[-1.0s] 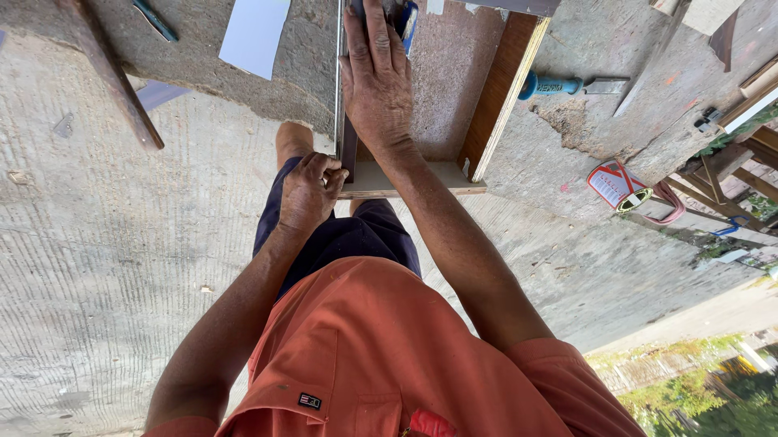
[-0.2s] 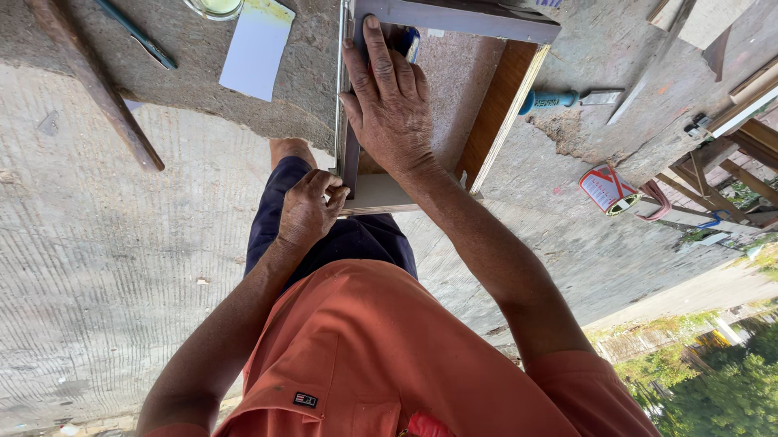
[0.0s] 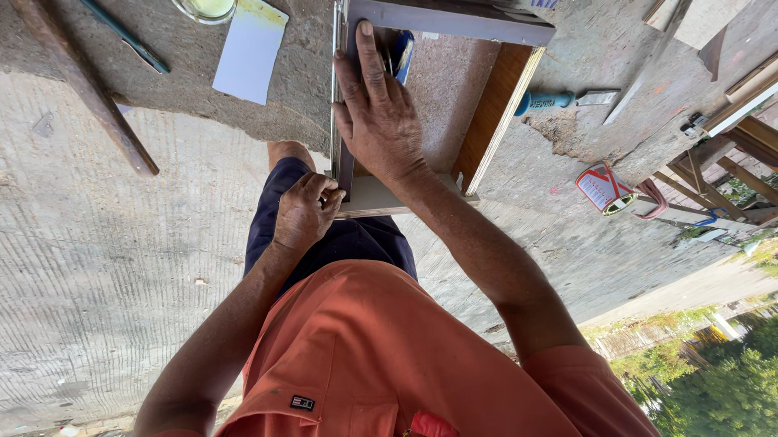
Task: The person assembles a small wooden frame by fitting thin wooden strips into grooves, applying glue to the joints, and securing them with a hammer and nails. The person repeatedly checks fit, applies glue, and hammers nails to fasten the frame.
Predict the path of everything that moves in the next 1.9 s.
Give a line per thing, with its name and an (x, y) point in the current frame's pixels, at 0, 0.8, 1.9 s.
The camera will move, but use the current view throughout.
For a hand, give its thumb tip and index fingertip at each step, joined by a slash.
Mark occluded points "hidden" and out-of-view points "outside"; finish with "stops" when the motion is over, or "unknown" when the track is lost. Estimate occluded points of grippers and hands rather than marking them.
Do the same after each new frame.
thin purple-gray edging strip: (346, 114) (346, 110) (330, 113)
left hand: (342, 193)/(331, 187) (339, 194)/(329, 188) (327, 18)/(320, 12)
right hand: (334, 104)/(340, 54) (327, 114)/(334, 74) (301, 93)/(303, 61)

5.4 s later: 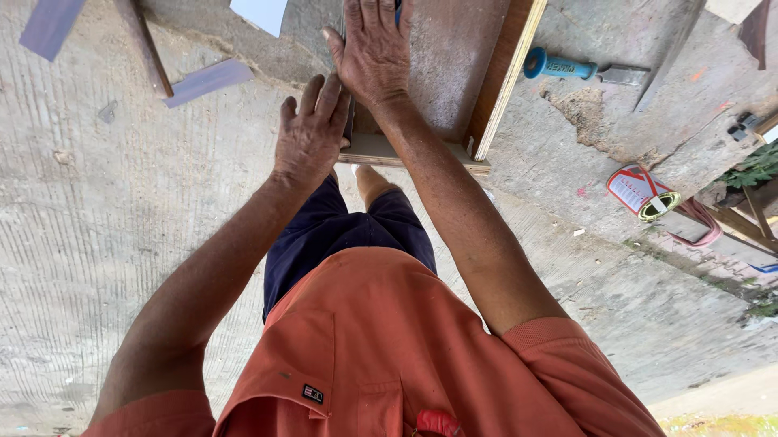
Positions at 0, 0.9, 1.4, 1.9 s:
thin purple-gray edging strip: (346, 61) (354, 34) (332, 45) (332, 45)
left hand: (347, 144)/(345, 87) (345, 148)/(341, 85) (325, 79)/(320, 47) (448, 114)/(445, 106)
right hand: (319, 24)/outside (319, 29)/outside (415, 156)/(420, 125) (601, 198)/(622, 221)

